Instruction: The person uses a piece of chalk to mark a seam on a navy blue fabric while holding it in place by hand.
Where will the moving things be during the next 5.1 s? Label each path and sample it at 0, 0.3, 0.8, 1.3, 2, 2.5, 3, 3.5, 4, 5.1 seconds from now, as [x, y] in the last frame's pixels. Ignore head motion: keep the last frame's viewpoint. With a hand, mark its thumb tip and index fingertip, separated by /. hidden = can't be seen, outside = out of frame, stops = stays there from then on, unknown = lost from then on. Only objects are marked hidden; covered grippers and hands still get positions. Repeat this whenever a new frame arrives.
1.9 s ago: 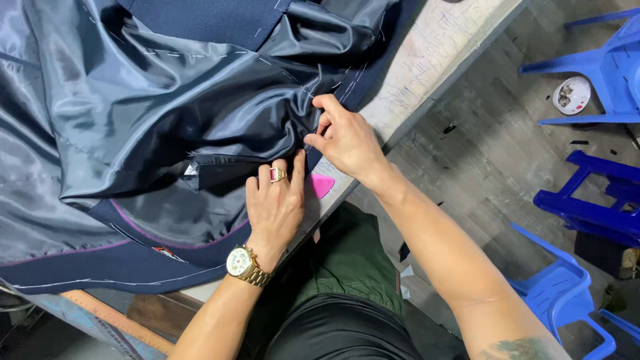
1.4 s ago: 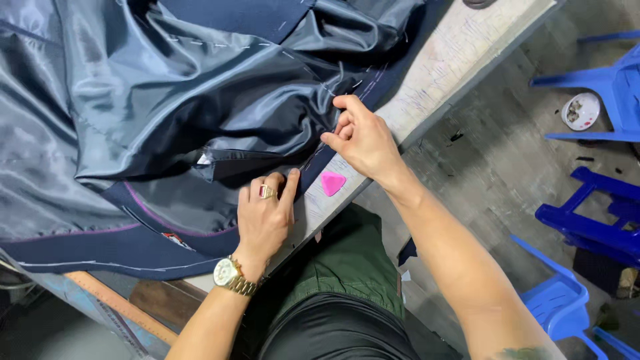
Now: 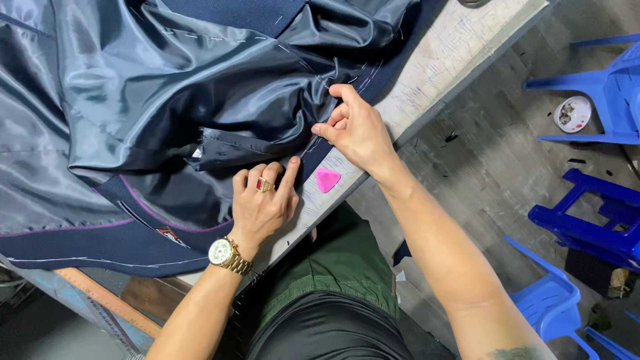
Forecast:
pink triangular tailor's chalk: [327, 179] [327, 179] [332, 178] [314, 209] [268, 194] [268, 191] [268, 188] [284, 177] [288, 178] [296, 165]
left hand: [289, 186]/[295, 159] [288, 186]/[296, 160] [324, 184]/[318, 164] [311, 207]/[301, 215] [270, 202]/[262, 185] [278, 189]/[282, 176] [268, 194]/[266, 178] [279, 185]/[282, 171] [279, 185]/[285, 173] [289, 173]/[294, 161]
right hand: [318, 130]/[331, 91] [318, 133]/[330, 96] [316, 133]/[327, 102] stops

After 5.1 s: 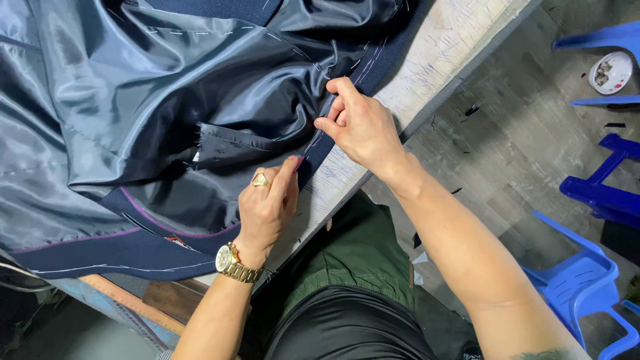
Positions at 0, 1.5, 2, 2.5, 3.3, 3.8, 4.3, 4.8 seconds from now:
pink triangular tailor's chalk: [299, 161] [303, 149] [312, 142] [321, 158] [297, 144] [317, 142] [274, 161] [292, 168]
navy blue jacket with satin lining: [182, 120] [187, 117] [189, 116] [197, 112] [170, 117] [178, 114] [177, 114] [172, 122]
left hand: [291, 172]/[294, 158] [295, 159]/[299, 140] [306, 147]/[311, 132] [314, 168]/[322, 155] [289, 148]/[284, 131] [302, 145]/[310, 133] [266, 164]/[264, 150] [277, 173]/[279, 162]
right hand: [320, 126]/[327, 93] [321, 125]/[328, 93] [322, 124]/[329, 91] [289, 114]/[300, 79] [324, 148]/[344, 130] [321, 146]/[343, 129] [329, 151]/[346, 136] [311, 167]/[329, 155]

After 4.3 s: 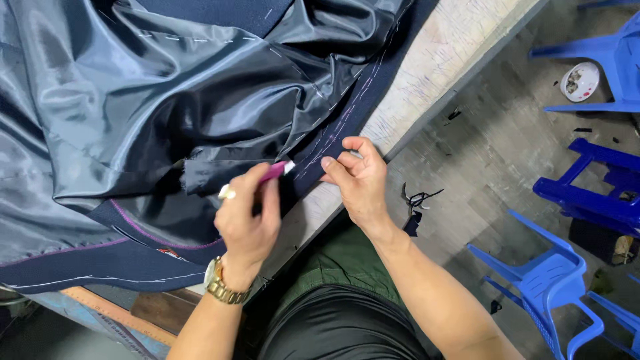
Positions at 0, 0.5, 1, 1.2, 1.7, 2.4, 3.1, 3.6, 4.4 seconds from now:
pink triangular tailor's chalk: [274, 172] [292, 177] [303, 170] [299, 173] [287, 190] [293, 207] [375, 120] [451, 40] [451, 40]
navy blue jacket with satin lining: [175, 125] [168, 132] [171, 128] [169, 128] [166, 130] [179, 123] [187, 96] [162, 105] [160, 101]
left hand: [269, 178]/[269, 165] [279, 186]/[282, 176] [287, 182]/[293, 171] [283, 183]/[288, 172] [273, 200]/[274, 190] [288, 217]/[280, 203] [203, 283]/[231, 241] [291, 222]/[288, 198] [281, 235]/[277, 220]
right hand: [327, 162]/[344, 147] [309, 178]/[327, 165] [309, 174]/[328, 164] [309, 175]/[328, 164] [290, 192]/[317, 170] [310, 208]/[318, 189] [412, 33]/[424, 5] [348, 57]/[348, 30] [355, 67]/[379, 15]

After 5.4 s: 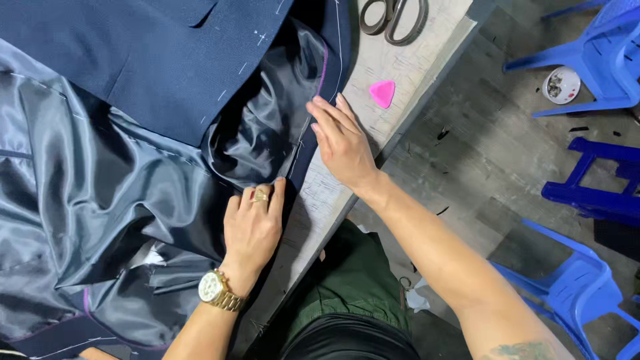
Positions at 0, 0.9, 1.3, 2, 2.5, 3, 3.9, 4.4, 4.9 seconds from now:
pink triangular tailor's chalk: [382, 93] [382, 93] [382, 93] [291, 130] [304, 140] [295, 155] [313, 109] [313, 107] [302, 129]
left hand: [274, 200]/[281, 178] [272, 197]/[278, 182] [349, 112]/[354, 106] [298, 129]/[295, 125] [308, 140]/[302, 140] [297, 153]/[296, 153] [303, 123]/[309, 104] [301, 123]/[310, 105] [296, 136]/[301, 121]
right hand: [311, 123]/[308, 104] [287, 157]/[320, 99] [311, 162]/[318, 99] [304, 153]/[321, 92] [316, 144]/[323, 91] [304, 158]/[322, 94] [327, 162]/[322, 94] [325, 161]/[322, 95] [307, 159]/[321, 94]

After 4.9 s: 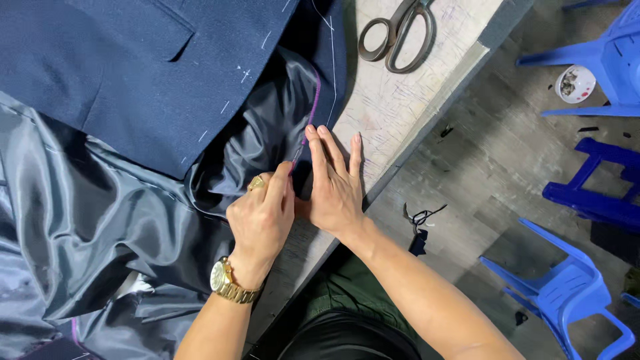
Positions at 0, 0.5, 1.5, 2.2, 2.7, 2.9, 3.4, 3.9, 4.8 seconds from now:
pink triangular tailor's chalk: [291, 168] hidden hidden hidden hidden [257, 208] [202, 204] [226, 162] [238, 210]
navy blue jacket with satin lining: [148, 191] [148, 191] [148, 191] [148, 191] [148, 191] [148, 191] [148, 191] [139, 199] [139, 204]
left hand: [284, 177]/[289, 163] [282, 180]/[290, 165] [274, 194]/[280, 181] [268, 206]/[274, 194] [271, 204]/[274, 193] [254, 217]/[250, 206] [207, 206]/[194, 206] [228, 165]/[211, 157] [241, 213]/[227, 204]
right hand: [297, 192]/[311, 133] [299, 188]/[310, 132] [307, 185]/[299, 142] [302, 189]/[291, 147] [288, 195]/[293, 148] [277, 204]/[302, 153] [311, 187]/[344, 158] [299, 194]/[318, 168] [284, 208]/[289, 182]

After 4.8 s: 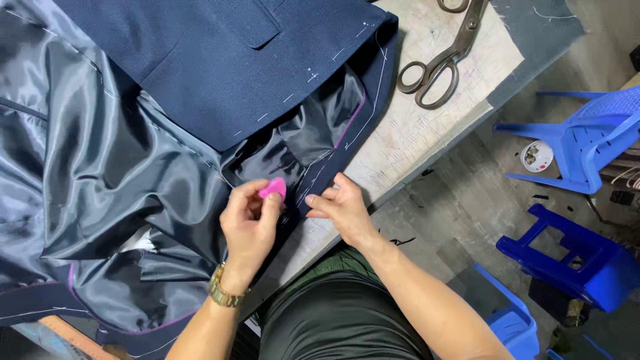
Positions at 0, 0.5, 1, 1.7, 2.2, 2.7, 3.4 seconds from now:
pink triangular tailor's chalk: [274, 189] [304, 193] [302, 196] [300, 201] [303, 204] [298, 206] [284, 224]
left hand: [275, 193]/[266, 182] [296, 200]/[303, 191] [299, 199]/[308, 189] [296, 206]/[301, 196] [294, 212]/[300, 203] [292, 213]/[296, 204] [277, 232]/[278, 223]
right hand: [306, 199]/[312, 178] [306, 195]/[315, 177] [306, 194]/[316, 177] [301, 202]/[314, 184] [306, 203]/[317, 186] [299, 208]/[310, 190] [301, 208]/[313, 199]

